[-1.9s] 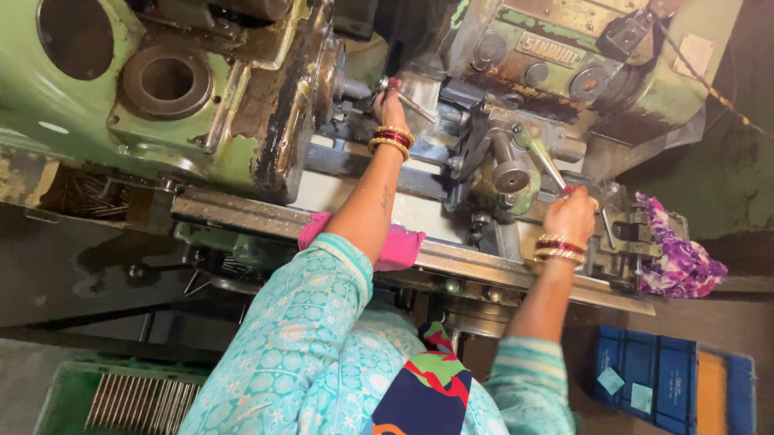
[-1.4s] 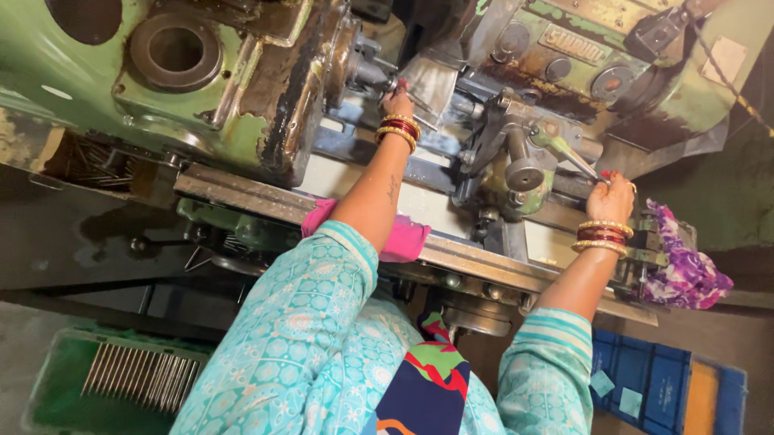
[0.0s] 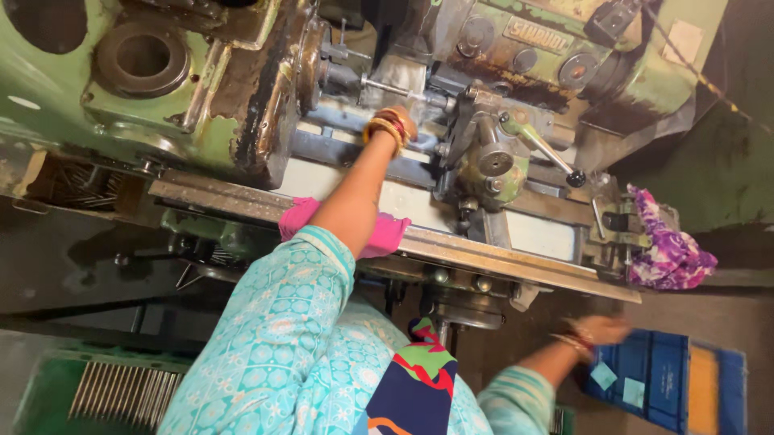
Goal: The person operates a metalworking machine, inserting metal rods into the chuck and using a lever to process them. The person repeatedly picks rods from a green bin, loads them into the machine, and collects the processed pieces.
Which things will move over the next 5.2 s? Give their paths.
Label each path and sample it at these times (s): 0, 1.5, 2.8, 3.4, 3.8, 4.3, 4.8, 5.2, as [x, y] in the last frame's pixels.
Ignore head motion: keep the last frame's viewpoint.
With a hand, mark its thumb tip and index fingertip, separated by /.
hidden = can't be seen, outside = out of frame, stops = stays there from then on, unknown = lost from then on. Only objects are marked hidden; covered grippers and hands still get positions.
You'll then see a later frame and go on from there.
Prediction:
steel rod: hidden [201, 388] [198, 365] hidden hidden hidden hidden hidden
steel rod: hidden hidden hidden hidden outside [183, 361] [234, 346] [178, 356]
left hand: [413, 127]/[405, 124] [235, 393]/[240, 378] [195, 379]/[195, 367] outside outside [190, 363]/[182, 350] [241, 344]/[242, 323] [211, 355]/[201, 340]
right hand: [636, 295]/[638, 289] [245, 392]/[246, 406] [456, 323]/[461, 321] [455, 323]/[450, 319] [443, 322]/[438, 319] [324, 314]/[321, 318] [280, 324]/[276, 334] [247, 317]/[246, 337]

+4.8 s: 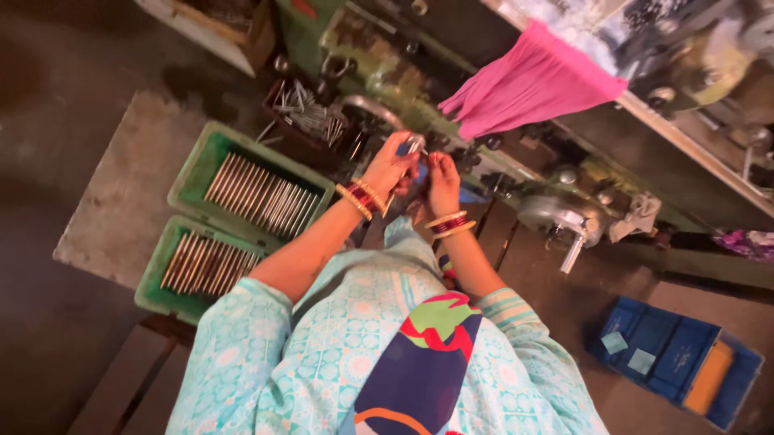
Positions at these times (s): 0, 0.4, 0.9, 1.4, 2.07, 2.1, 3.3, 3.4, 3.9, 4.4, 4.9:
metal lever with black knob: outside outside outside outside outside outside outside outside outside outside [759, 40]
steel rod: [405, 157] [387, 131] [367, 143] [280, 158] [282, 165] [281, 167] [290, 165] [300, 162] [409, 131] outside outside
left hand: [415, 155]/[417, 139] [415, 141]/[414, 122] [422, 182]/[403, 176] [305, 145]/[286, 164] [303, 151]/[281, 172] [302, 151]/[281, 172] [312, 156]/[290, 169] [322, 154]/[299, 167] [435, 130]/[409, 133] outside outside
right hand: [441, 156]/[430, 167] [425, 133]/[418, 152] [417, 170]/[413, 189] [517, 263]/[514, 267] [508, 214]/[507, 213] [508, 215]/[506, 214] [487, 250]/[484, 246] [486, 254]/[482, 249] [505, 181]/[500, 177] outside [763, 93]/[770, 75]

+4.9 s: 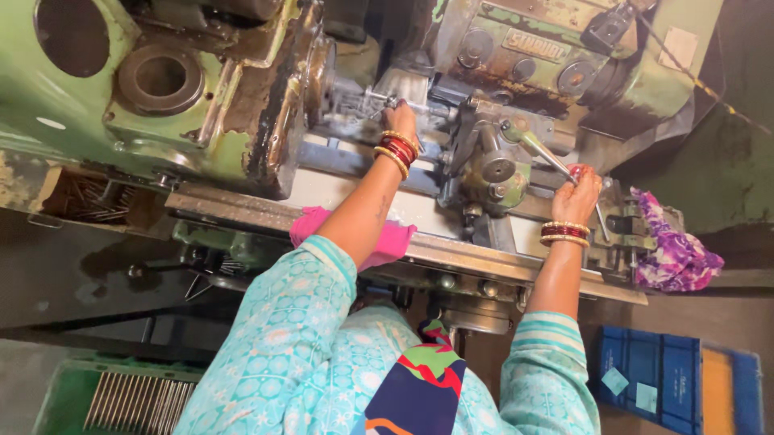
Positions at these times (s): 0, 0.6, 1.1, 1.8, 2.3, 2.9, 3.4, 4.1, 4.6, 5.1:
steel rod: [414, 105] [417, 107] [417, 106] [417, 106] [416, 105] [415, 105] [420, 106] [408, 107] [406, 118] [405, 122]
steel rod: [392, 104] [389, 97] [389, 94] [391, 96] [392, 93] [394, 94] [398, 95] [378, 86] [375, 96] [395, 107]
left hand: [401, 102]/[403, 110] [401, 95]/[401, 98] [401, 93]/[401, 97] [402, 95]/[403, 99] [404, 93]/[401, 95] [404, 94]/[401, 94] [408, 95]/[407, 99] [389, 77]/[390, 84] [383, 89]/[384, 98] [382, 87]/[389, 92]
right hand: [574, 188]/[571, 172] [573, 192]/[571, 174] [575, 191]/[572, 171] [575, 189]/[571, 172] [573, 190]/[572, 171] [577, 189]/[572, 170] [578, 189]/[573, 171] [561, 189]/[567, 185] [579, 177]/[583, 167] [579, 171]/[580, 164]

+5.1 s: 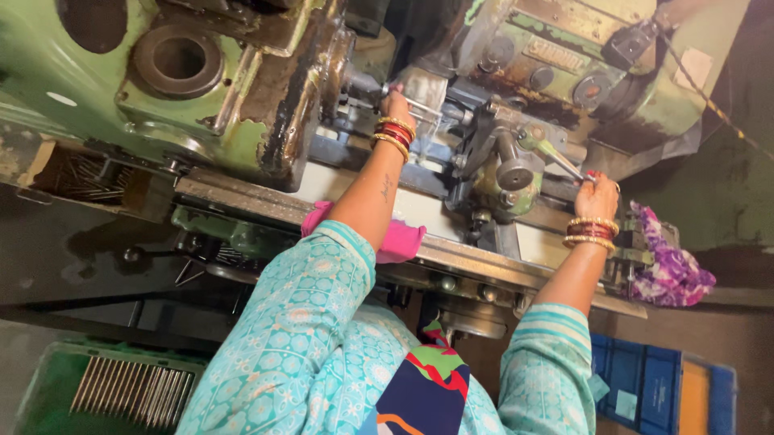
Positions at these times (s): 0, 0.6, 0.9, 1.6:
steel rod: [417, 117] [412, 110] [412, 111] [402, 127]
steel rod: [409, 101] [415, 99] [415, 100] [424, 102]
left hand: [397, 79]/[403, 86] [393, 75]/[398, 80] [391, 80]/[395, 86] [408, 91]/[408, 95]
right hand: [589, 178]/[591, 171] [565, 196]/[568, 191] [566, 192]/[560, 192] [704, 303]/[706, 291]

